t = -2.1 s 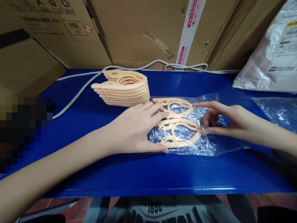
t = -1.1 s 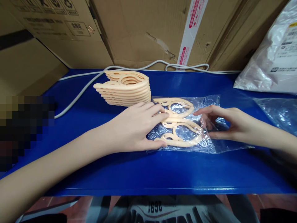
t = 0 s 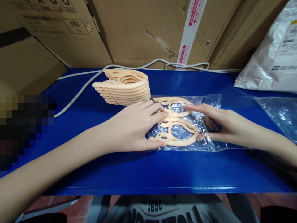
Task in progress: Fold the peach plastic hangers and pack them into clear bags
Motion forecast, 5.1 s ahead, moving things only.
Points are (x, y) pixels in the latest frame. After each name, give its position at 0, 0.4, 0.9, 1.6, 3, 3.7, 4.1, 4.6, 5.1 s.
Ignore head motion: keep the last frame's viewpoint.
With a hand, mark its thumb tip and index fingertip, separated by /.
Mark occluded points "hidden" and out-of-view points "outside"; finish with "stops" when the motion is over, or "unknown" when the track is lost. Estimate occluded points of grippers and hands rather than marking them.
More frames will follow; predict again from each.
peach folding hanger: (123, 78) (123, 78) (123, 78) (124, 78) (183, 135) (187, 116) (192, 119) (192, 119) (207, 114)
left hand: (166, 141)/(168, 117) (166, 142)/(169, 115) (171, 139)/(169, 110) (136, 80)/(124, 65) (189, 162)/(184, 112) (172, 128)/(176, 94) (179, 134)/(179, 97) (182, 135)/(181, 99) (167, 119)/(171, 109)
right hand: (199, 136)/(185, 106) (198, 136)/(184, 109) (202, 134)/(188, 105) (209, 120)/(206, 119) (199, 141)/(185, 130) (210, 116)/(203, 90) (199, 141)/(203, 90) (197, 138)/(193, 99) unknown

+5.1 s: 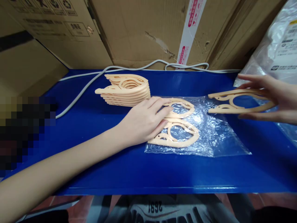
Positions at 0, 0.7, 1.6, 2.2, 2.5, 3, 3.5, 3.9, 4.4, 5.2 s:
peach folding hanger: (206, 114) (225, 108) (198, 113) (182, 110) (178, 109) (177, 108) (176, 107) stops
left hand: (167, 119)/(170, 109) (165, 120)/(164, 116) (156, 117)/(146, 117) (156, 116)/(146, 118) (156, 116)/(146, 117) (154, 115)/(146, 117) (151, 113)/(147, 117) (152, 113)/(147, 119) (139, 81)/(131, 75) (146, 89)/(126, 72)

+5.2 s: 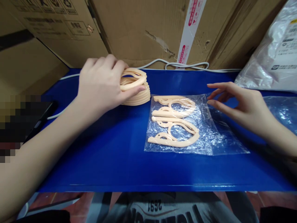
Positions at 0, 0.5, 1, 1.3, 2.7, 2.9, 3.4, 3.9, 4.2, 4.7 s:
peach folding hanger: (126, 79) (165, 122) (177, 124) (181, 120) (236, 114) (222, 120) (212, 126) (197, 129) (186, 132) (181, 133)
left hand: (146, 88)/(126, 71) (179, 144)/(168, 102) (179, 140)/(180, 99) (175, 136)/(176, 94) (155, 124)/(135, 127) (153, 125)/(141, 130) (151, 132)/(139, 135) (153, 135)/(137, 136) (151, 140)/(144, 140) (150, 143)/(143, 141)
right hand: (210, 103)/(206, 88) (199, 140)/(184, 126) (203, 130)/(196, 126) (204, 123)/(197, 117) (237, 121)/(226, 102) (224, 128)/(208, 108) (222, 134)/(205, 111) (214, 136)/(200, 103) (204, 139)/(190, 109) (207, 138)/(192, 109)

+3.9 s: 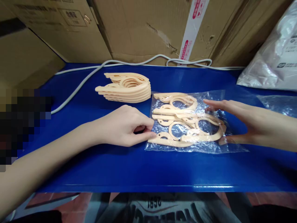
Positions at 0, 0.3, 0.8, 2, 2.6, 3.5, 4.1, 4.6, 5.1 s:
peach folding hanger: (200, 128) (188, 131) (184, 132) (177, 132) stops
peach folding hanger: (124, 82) (124, 82) (124, 82) (124, 82) (124, 82) (127, 83) (156, 113) (172, 133) (179, 118)
left hand: (155, 134)/(138, 135) (153, 139)/(145, 140) (151, 142)/(144, 140) (149, 141)/(145, 139) (149, 144)/(131, 122) (139, 98)/(127, 72) (162, 140)/(158, 91) (178, 157)/(178, 112) (172, 139)/(172, 94)
right hand: (218, 135)/(204, 101) (208, 139)/(193, 107) (211, 138)/(196, 107) (204, 131)/(189, 108) (204, 132)/(189, 108) (208, 120)/(198, 102) (222, 113)/(208, 102) (200, 148)/(180, 135) (208, 120)/(205, 112)

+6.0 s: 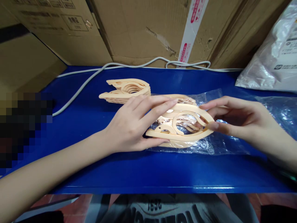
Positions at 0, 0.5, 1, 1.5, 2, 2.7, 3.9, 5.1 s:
peach folding hanger: (181, 123) (186, 125) (202, 108) (207, 99) (244, 113) (219, 118) (191, 120) (179, 118)
left hand: (169, 138)/(181, 100) (177, 143)/(185, 104) (190, 106)/(189, 94) (185, 110)/(183, 101) (175, 122)/(179, 105) (174, 124)/(176, 107) (178, 129)/(180, 109) (179, 135)/(181, 108)
right hand: (206, 126)/(198, 108) (194, 143)/(184, 108) (198, 130)/(208, 84) (202, 124)/(221, 65) (250, 121)/(236, 98) (228, 129)/(217, 104) (210, 131)/(199, 94) (200, 121)/(194, 96)

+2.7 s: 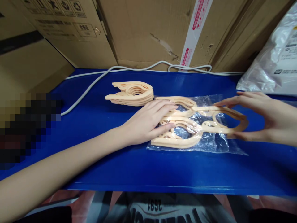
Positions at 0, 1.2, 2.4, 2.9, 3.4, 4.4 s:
clear plastic bag: (195, 126) (194, 126) (196, 125) (198, 125) (199, 130) (179, 121)
peach folding hanger: (219, 120) (192, 122) (180, 120) (183, 119) (173, 117) (176, 119)
left hand: (176, 126)/(178, 109) (179, 130)/(181, 111) (181, 136)/(182, 110) (195, 151)/(203, 120) (206, 145)/(213, 128) (208, 165)/(213, 154)
right hand: (228, 131)/(217, 107) (210, 133)/(200, 98) (201, 123)/(195, 99) (214, 104)/(216, 90) (218, 99)/(213, 92) (189, 119)/(182, 111)

